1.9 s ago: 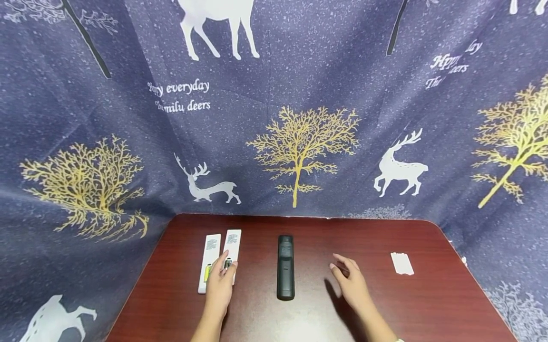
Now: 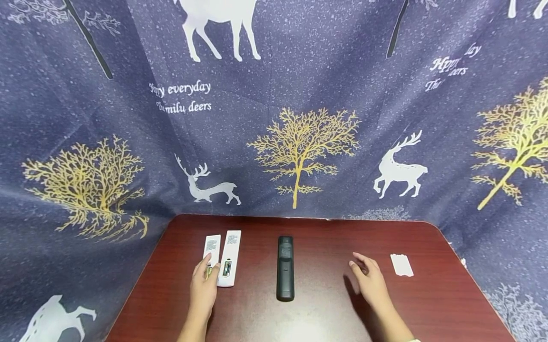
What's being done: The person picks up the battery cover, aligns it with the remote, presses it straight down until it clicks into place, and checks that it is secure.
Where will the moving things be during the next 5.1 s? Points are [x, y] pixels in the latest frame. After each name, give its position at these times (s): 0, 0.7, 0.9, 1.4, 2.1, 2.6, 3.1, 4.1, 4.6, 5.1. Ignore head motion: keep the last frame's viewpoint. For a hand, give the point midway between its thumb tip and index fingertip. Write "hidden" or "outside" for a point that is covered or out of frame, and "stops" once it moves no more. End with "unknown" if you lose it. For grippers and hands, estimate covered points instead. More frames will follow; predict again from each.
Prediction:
left hand: [211, 260] [206, 262] [204, 262] [200, 265] [200, 269] [200, 271] [201, 272] stops
right hand: [353, 258] [361, 257] [363, 257] [371, 257] [379, 259] [384, 259] [391, 260] [399, 263] [399, 263] [394, 265]

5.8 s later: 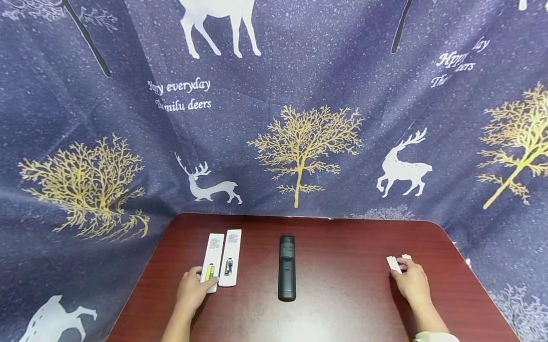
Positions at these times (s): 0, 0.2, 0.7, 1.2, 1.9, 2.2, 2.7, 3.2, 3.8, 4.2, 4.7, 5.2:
left hand: [206, 276] [206, 276] [205, 275] [206, 275] [203, 272] [202, 271] [201, 270] [199, 270] [197, 269] [197, 268] [201, 268] [207, 268]

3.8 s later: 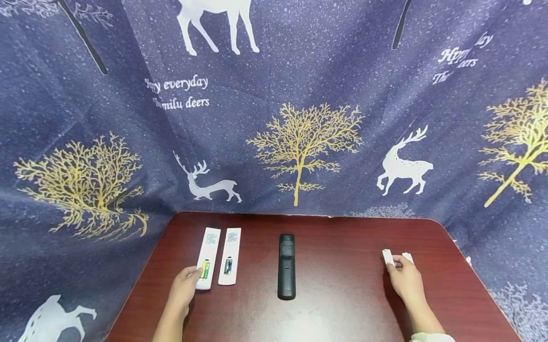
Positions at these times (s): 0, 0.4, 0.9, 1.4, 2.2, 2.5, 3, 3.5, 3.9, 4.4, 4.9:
white remote control: [208, 257] [207, 256] [210, 254] [215, 252] [221, 250] [225, 251] [229, 252] [233, 251] [237, 252] [242, 253] [247, 254]
white battery cover: [389, 259] [389, 259] [388, 260] [386, 259] [381, 261] [379, 261] [378, 261] [376, 262] [373, 262] [368, 262] [363, 263]
left hand: [197, 268] [196, 267] [201, 266] [207, 267] [215, 264] [219, 265] [224, 267] [227, 268] [232, 268] [236, 270] [242, 270]
right hand: [390, 263] [390, 263] [389, 264] [387, 264] [382, 264] [381, 265] [379, 265] [377, 264] [376, 263] [369, 259] [363, 260]

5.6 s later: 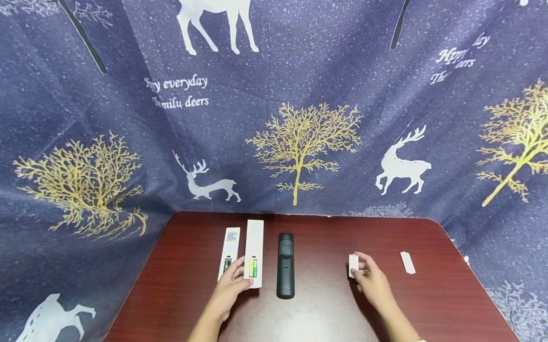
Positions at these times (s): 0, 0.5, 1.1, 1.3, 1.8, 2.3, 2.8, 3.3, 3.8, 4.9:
white remote control: [253, 254] [257, 254] [261, 254] [263, 254] [265, 253] [270, 253] [272, 253] [278, 253] [283, 254] [289, 257]
white battery cover: [354, 265] [348, 266] [339, 267] [337, 267] [328, 268] [320, 268] [313, 268] [303, 267] [296, 268] [290, 271]
left hand: [248, 269] [251, 269] [255, 269] [256, 270] [259, 270] [264, 270] [266, 271] [271, 272] [276, 274] [282, 276]
right hand: [353, 263] [348, 263] [340, 264] [337, 264] [327, 266] [321, 265] [312, 265] [302, 265] [295, 265] [288, 269]

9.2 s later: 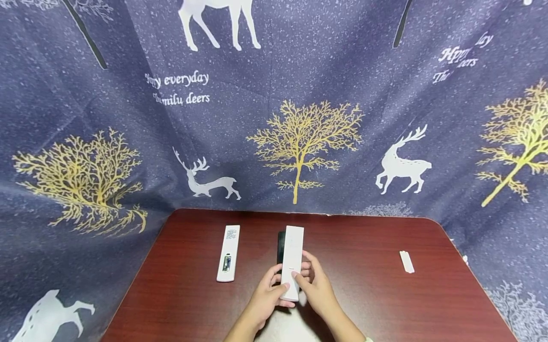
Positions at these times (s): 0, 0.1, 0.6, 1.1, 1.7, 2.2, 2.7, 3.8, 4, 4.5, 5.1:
white remote control: [292, 263] [293, 263] [294, 262] [297, 262] [303, 263] [306, 263] stops
white battery cover: [291, 278] [291, 278] [293, 278] [297, 277] [302, 277] [306, 276] [307, 277] stops
left hand: [286, 275] [286, 275] [286, 277] [289, 278] [293, 283] [298, 287] [303, 291] [310, 298] stops
right hand: [295, 264] [296, 264] [298, 263] [302, 262] [308, 263] [310, 262] [310, 262] [314, 264] stops

